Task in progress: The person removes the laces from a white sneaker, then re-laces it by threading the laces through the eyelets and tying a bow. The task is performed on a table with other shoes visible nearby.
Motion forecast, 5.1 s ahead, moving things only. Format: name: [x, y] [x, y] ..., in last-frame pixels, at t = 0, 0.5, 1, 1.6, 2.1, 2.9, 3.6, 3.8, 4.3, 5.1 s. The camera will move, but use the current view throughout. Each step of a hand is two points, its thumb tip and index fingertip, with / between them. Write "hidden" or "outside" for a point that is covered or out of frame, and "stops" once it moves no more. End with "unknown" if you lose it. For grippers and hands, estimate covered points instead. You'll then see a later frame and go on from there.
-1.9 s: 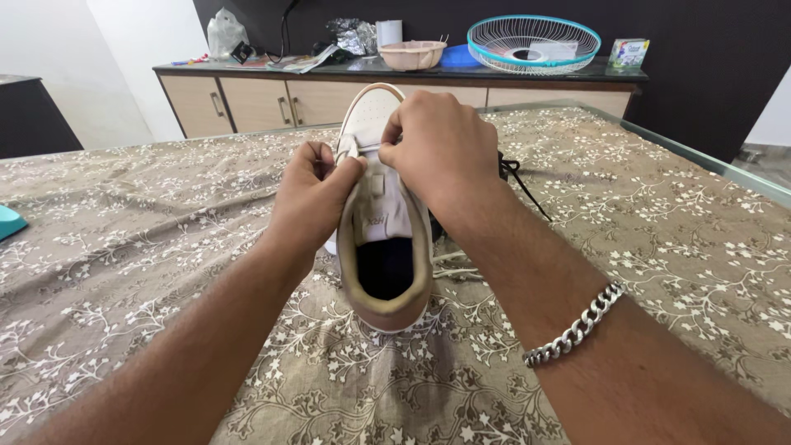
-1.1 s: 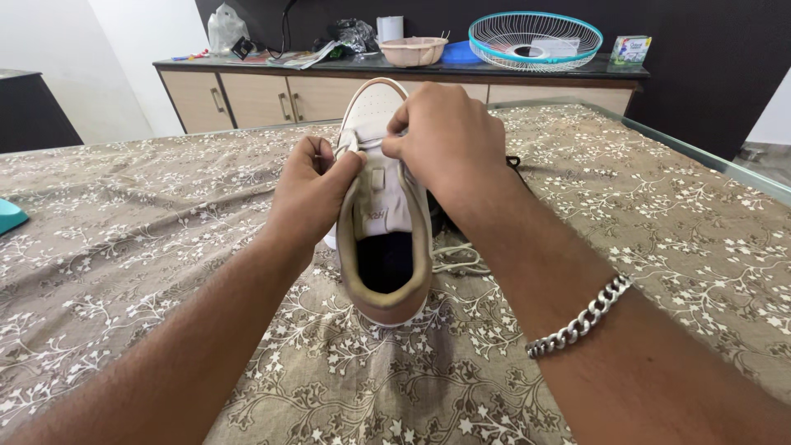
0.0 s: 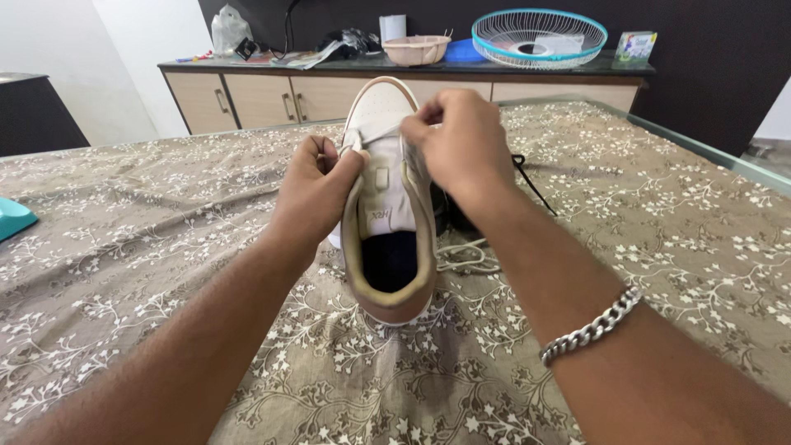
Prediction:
white shoelace: [395, 132] [390, 133] [404, 131] [387, 132] [418, 126] [395, 134] [399, 126] [395, 133] [433, 113] [486, 257]
left hand: [359, 156]/[339, 164] [359, 153]/[339, 161] [362, 156]/[342, 163] [361, 154]/[337, 163] [359, 155]/[336, 164] [358, 156]/[334, 165] [357, 158]/[335, 167] [358, 160]/[334, 168] [356, 157]/[336, 167] [370, 212]/[341, 223]
right hand: [409, 127]/[422, 129] [393, 131]/[405, 112] [413, 115]/[425, 122] [392, 139]/[403, 116] [431, 99]/[429, 119] [400, 125]/[410, 127] [398, 132]/[411, 109] [400, 132]/[409, 130] [450, 103]/[447, 110] [531, 147]/[526, 161]

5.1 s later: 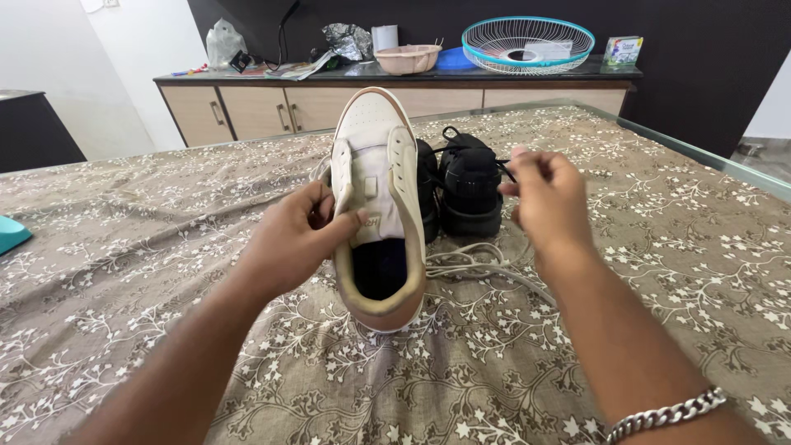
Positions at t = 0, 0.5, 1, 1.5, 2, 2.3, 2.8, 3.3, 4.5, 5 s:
white sneaker with tan heel: [377, 210] [352, 207] [243, 215] [260, 235] [268, 212] [282, 196] [289, 215] [264, 194] stops
white shoelace: [476, 261] [439, 253] [426, 263] [427, 265] [420, 268] [422, 268] [420, 264] [433, 250] [380, 213] [426, 215]
left hand: [359, 219]/[331, 231] [293, 178]/[302, 192] [191, 177]/[200, 179] [261, 216]/[229, 209] [280, 238]/[247, 207] [302, 229]/[267, 197] [331, 217]/[292, 166] [382, 217]/[400, 202] [350, 228]/[358, 217] [356, 225]/[346, 241]
right hand: [516, 152]/[513, 165] [430, 254]/[444, 231] [410, 274]/[437, 251] [417, 272]/[434, 257] [422, 269]/[424, 266] [420, 270]/[425, 266] [414, 260]/[411, 250] [387, 122]/[378, 98] [400, 186]/[381, 205] [523, 159]/[514, 143]

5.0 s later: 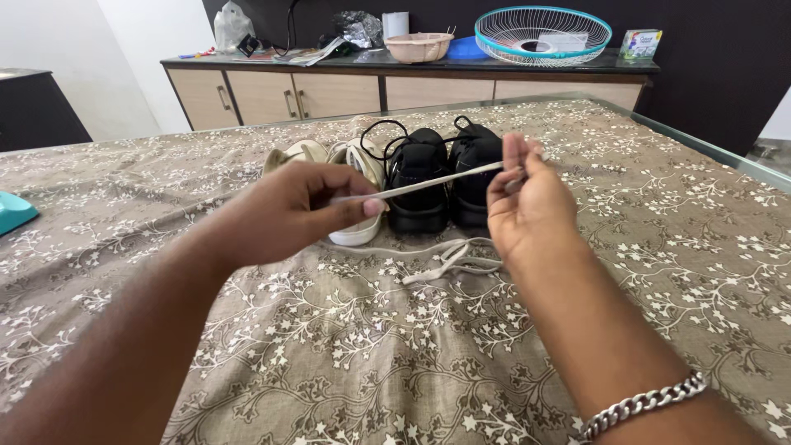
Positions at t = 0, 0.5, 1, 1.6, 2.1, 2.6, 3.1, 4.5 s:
white shoelace: [439, 204] [429, 189] [366, 176] [405, 206] [413, 246] [414, 241] [407, 240] [405, 190]
left hand: [369, 211]/[357, 227] [353, 168]/[362, 185] [285, 110]/[301, 137] [332, 159]/[329, 155] [386, 257]/[386, 169] [375, 227]/[387, 217] [384, 210]/[398, 232] [385, 112]/[384, 145]
right hand: [540, 150]/[530, 134] [521, 119]/[503, 115] [420, 148]/[374, 155] [424, 208]/[407, 232] [387, 183]/[371, 206] [369, 202]/[357, 220] [393, 217]/[365, 232] [404, 165]/[393, 209]

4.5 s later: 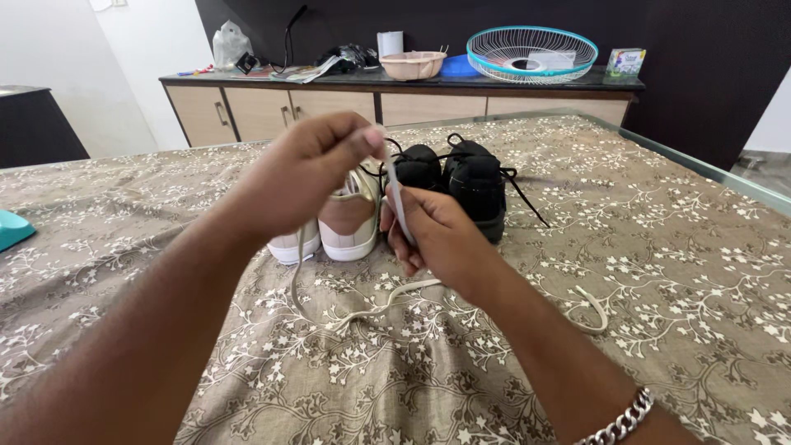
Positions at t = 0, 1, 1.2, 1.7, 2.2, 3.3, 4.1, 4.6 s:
white shoelace: [399, 210] [374, 186] [417, 129] [404, 199] [458, 165] [457, 170] [436, 158] [384, 238]
left hand: [379, 138]/[379, 167] [301, 82]/[314, 117] [366, 191]/[375, 209] [354, 132]/[368, 162] [399, 244]/[379, 258] [398, 255]/[380, 275] [387, 249]/[383, 276] [358, 186]/[354, 216]
right hand: [398, 186]/[388, 227] [398, 154]/[391, 213] [463, 58]/[422, 96] [421, 193]/[393, 226] [505, 108]/[471, 103] [475, 103]/[440, 115] [457, 120]/[422, 112] [395, 199]/[367, 248]

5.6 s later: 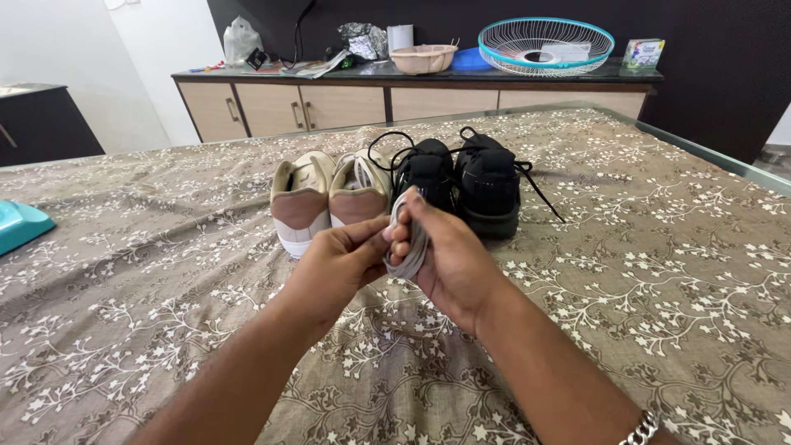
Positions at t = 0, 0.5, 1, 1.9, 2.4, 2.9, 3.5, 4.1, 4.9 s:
white sneaker with tan heel: [302, 200] [302, 200] [302, 200] [298, 198] [335, 187] [377, 196] [366, 195] stops
white sneaker with tan heel: [358, 193] [358, 193] [358, 193] [336, 198] [395, 123] [499, 149] [455, 167] [465, 168] [424, 173]
white shoelace: [408, 237] [330, 247] [308, 263] [326, 263] [326, 263] [326, 263] [333, 255] [347, 251] hidden
white shoelace: [361, 171] [361, 171] [361, 171] [354, 159] [388, 76] [457, 105] [429, 140] [439, 140] [389, 156]
left hand: [391, 231]/[410, 224] [313, 238]/[325, 238] [296, 243]/[289, 239] [307, 228]/[286, 193] [337, 215]/[320, 182] [369, 224]/[354, 185] [335, 273]/[328, 249] [352, 275]/[340, 238] [377, 229]/[373, 214]
right hand: [414, 190]/[400, 219] [367, 261]/[368, 260] [365, 241]/[383, 218] [343, 223]/[364, 177] [390, 200]/[415, 157] [445, 255]/[471, 233] [435, 289]/[457, 258] [429, 289]/[457, 260] [411, 302]/[419, 271]

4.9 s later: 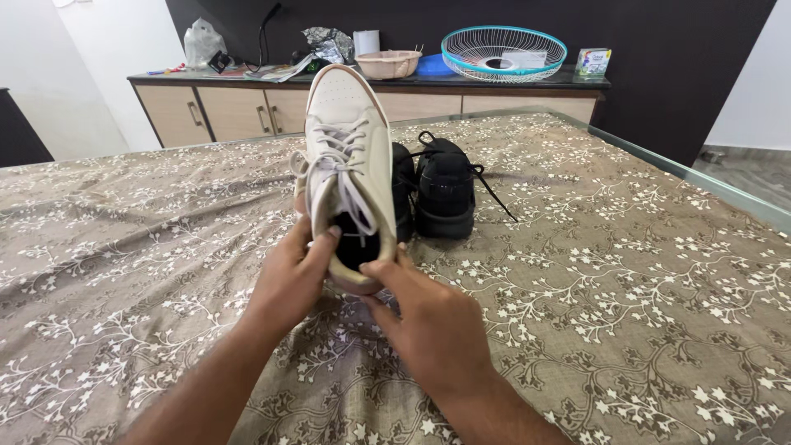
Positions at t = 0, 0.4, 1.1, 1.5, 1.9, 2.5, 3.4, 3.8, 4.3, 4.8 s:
white sneaker with tan heel: [350, 177] [324, 176] [323, 182] [324, 183] [325, 187] [320, 195] [321, 187] [324, 188] [325, 187] [319, 189]
white shoelace: [336, 161] [311, 168] [312, 168] [314, 168] [315, 168] [321, 164] [356, 143] [387, 150] [339, 198] [302, 171]
left hand: [332, 232]/[330, 218] [310, 243]/[307, 225] [297, 235]/[300, 215] [305, 230]/[302, 212] [285, 211]/[286, 213] [309, 134]/[315, 148] [317, 182]/[304, 165] [319, 184]/[310, 166] [321, 179]/[307, 162] [293, 159]/[284, 168]
right hand: [363, 302]/[371, 272] [349, 303]/[358, 271] [348, 307]/[358, 252] [344, 307]/[349, 249] [352, 269]/[375, 235] [318, 171]/[325, 151] [470, 70]/[450, 77] [537, 97]/[525, 104] [427, 133]/[409, 126] [317, 210]/[324, 168]

